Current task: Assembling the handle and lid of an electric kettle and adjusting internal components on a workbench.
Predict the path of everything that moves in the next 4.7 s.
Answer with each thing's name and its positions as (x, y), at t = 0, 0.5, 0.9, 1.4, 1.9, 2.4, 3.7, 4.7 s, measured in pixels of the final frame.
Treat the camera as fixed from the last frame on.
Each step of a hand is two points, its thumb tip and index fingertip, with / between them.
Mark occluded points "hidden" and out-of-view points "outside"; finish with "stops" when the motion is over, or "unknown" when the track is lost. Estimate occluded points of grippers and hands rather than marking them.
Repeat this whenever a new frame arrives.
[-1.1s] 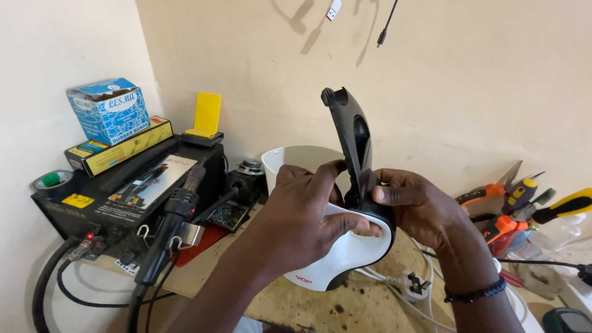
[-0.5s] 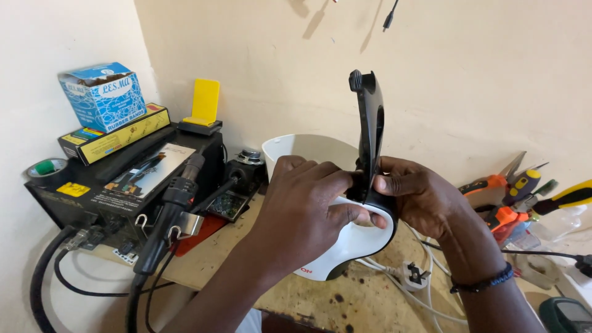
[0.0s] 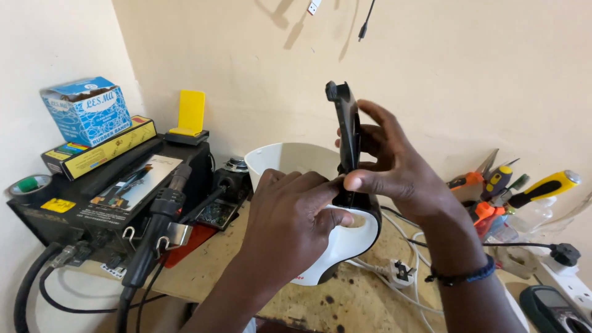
white electric kettle with black lid: (310, 215) (305, 217) (339, 233) (347, 213) (347, 214) (346, 217) stops
left hand: (351, 208)/(347, 191) (368, 225)/(365, 209) (323, 154)/(312, 147) (335, 155)/(331, 151) (336, 154)/(344, 154) (325, 162)/(331, 161) (302, 166)/(319, 170) (285, 227)/(298, 228)
right hand: (351, 182)/(357, 103) (392, 170)/(354, 137) (417, 156)/(379, 131) (402, 134)/(377, 137) (372, 151)/(362, 151) (383, 146)/(370, 143) (417, 197)/(415, 194) (398, 237)/(398, 222)

